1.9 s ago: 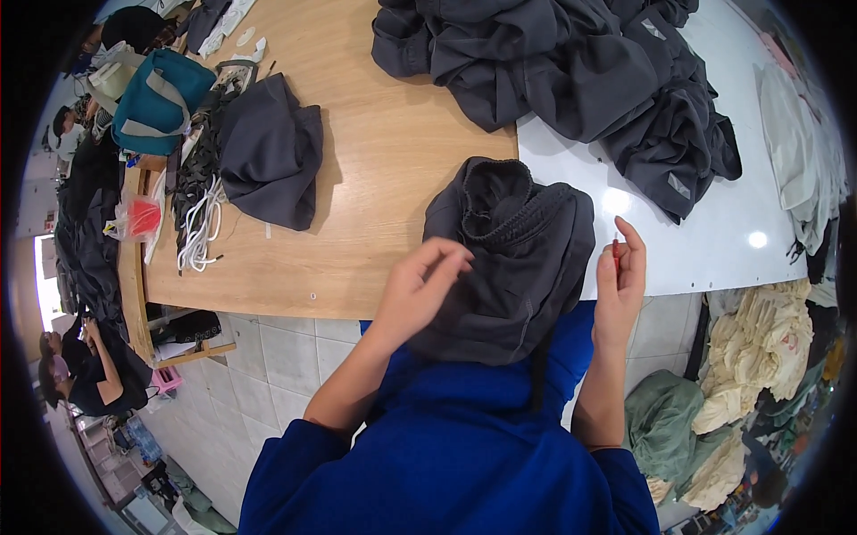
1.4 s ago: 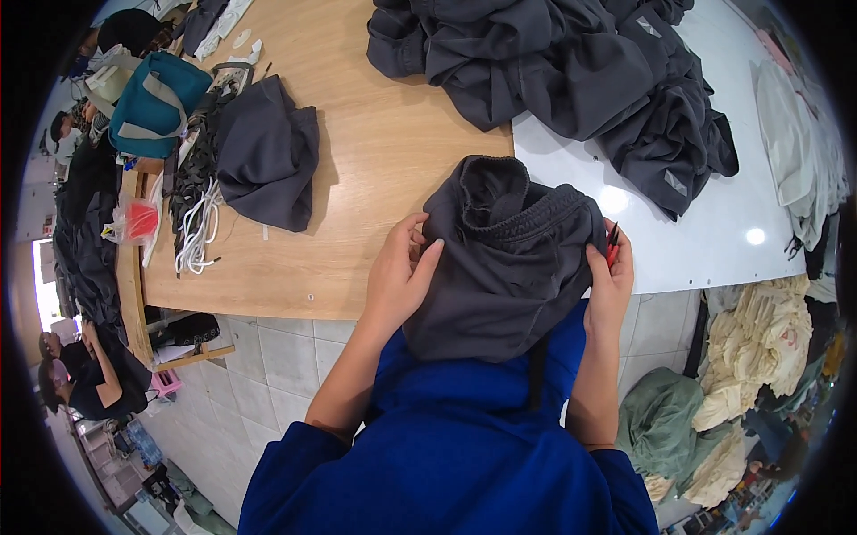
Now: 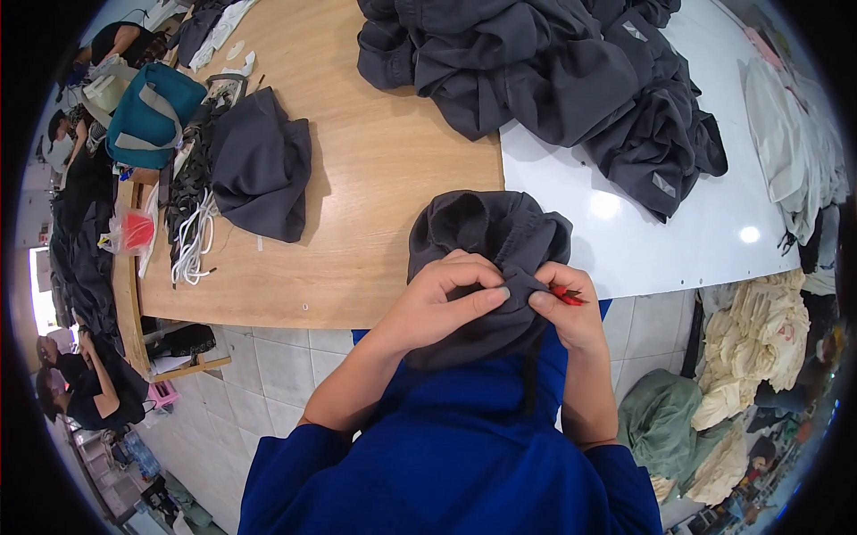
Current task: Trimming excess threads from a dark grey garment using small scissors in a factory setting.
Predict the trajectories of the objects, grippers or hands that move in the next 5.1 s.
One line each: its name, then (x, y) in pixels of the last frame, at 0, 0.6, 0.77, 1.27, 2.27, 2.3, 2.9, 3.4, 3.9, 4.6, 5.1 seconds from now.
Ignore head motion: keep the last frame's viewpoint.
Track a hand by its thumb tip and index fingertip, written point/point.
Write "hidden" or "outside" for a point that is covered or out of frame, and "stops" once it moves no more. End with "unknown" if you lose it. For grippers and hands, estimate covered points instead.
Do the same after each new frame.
red thread snips: (566, 294) (560, 314) (554, 325) (567, 289) (555, 297) (554, 298) (591, 309) (554, 288) (545, 294) (558, 280) (517, 280)
left hand: (499, 298)/(499, 294) (496, 290)/(492, 290) (496, 292)/(493, 288) (500, 304)/(491, 281) (502, 311)/(492, 289) (502, 310)/(492, 289) (505, 313)/(496, 287) (500, 303)/(493, 280) (500, 306)/(495, 283) (472, 294)/(471, 270) (463, 328)/(471, 319)
right hand: (521, 298)/(525, 284) (506, 304)/(518, 281) (508, 299)/(519, 289) (551, 296)/(556, 270) (530, 306)/(546, 285) (530, 307)/(547, 285) (549, 283)/(551, 277) (537, 299)/(546, 268) (528, 306)/(534, 275) (519, 272)/(526, 266) (508, 277)/(509, 269)

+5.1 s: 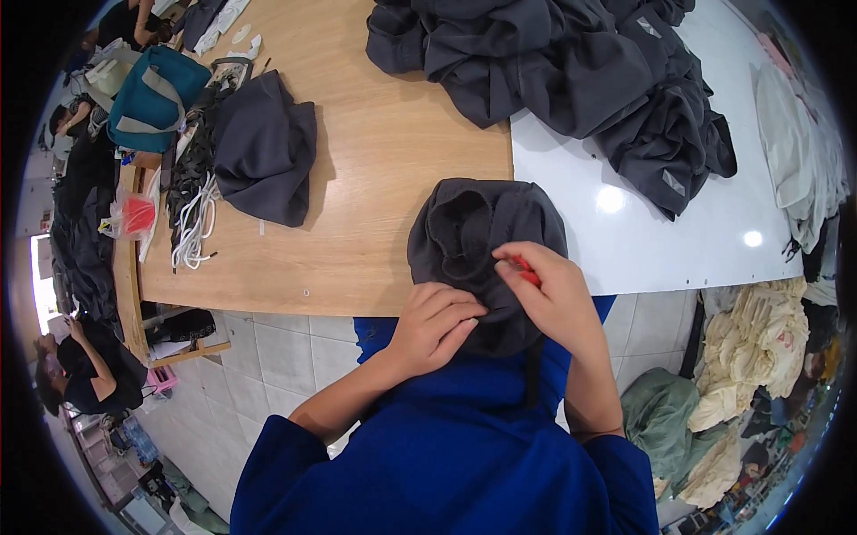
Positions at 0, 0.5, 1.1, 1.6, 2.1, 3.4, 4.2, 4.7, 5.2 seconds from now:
dark grey garment with elastic waistband: (487, 261) (495, 259) (498, 255) (491, 262) (490, 258) (478, 237) stops
red thread snips: (525, 272) (541, 313) (533, 300) (531, 297) (522, 295) hidden (518, 236) stops
left hand: (468, 318)/(475, 310) (458, 280)/(467, 285) (476, 297)/(490, 270) (472, 312)/(480, 306) (472, 301)/(480, 298) (312, 252)/(317, 243) unknown
right hand: (516, 268)/(517, 260) (524, 318)/(520, 295) (516, 305)/(520, 260) (517, 313)/(510, 282) (515, 306)/(510, 278) (499, 239)/(517, 202) (624, 207)/(619, 198) (594, 212)/(593, 211) (602, 211)/(600, 208)

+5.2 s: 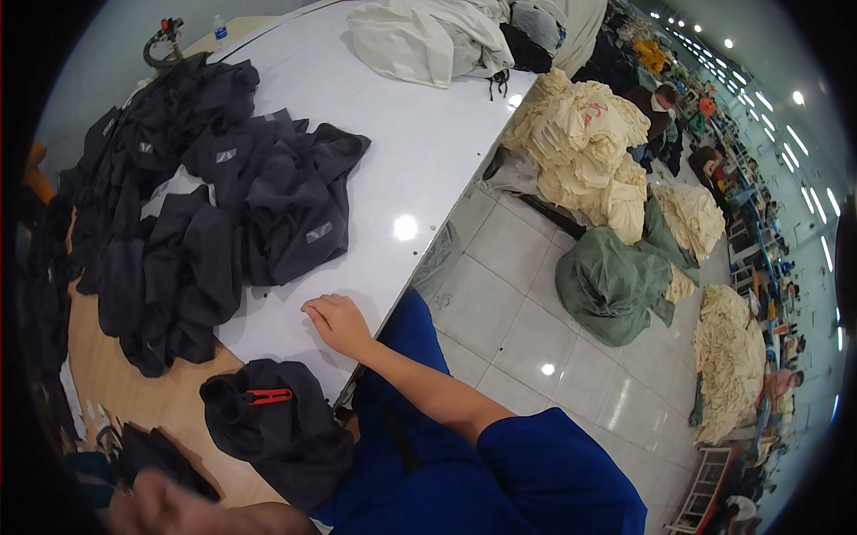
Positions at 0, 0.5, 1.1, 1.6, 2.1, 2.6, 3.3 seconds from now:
right hand: (311, 311)/(310, 309) (342, 310)/(336, 301) (340, 331)/(333, 321) (336, 321)/(334, 315) (332, 338)/(330, 325) (340, 342)/(333, 325) (339, 338)/(337, 324)

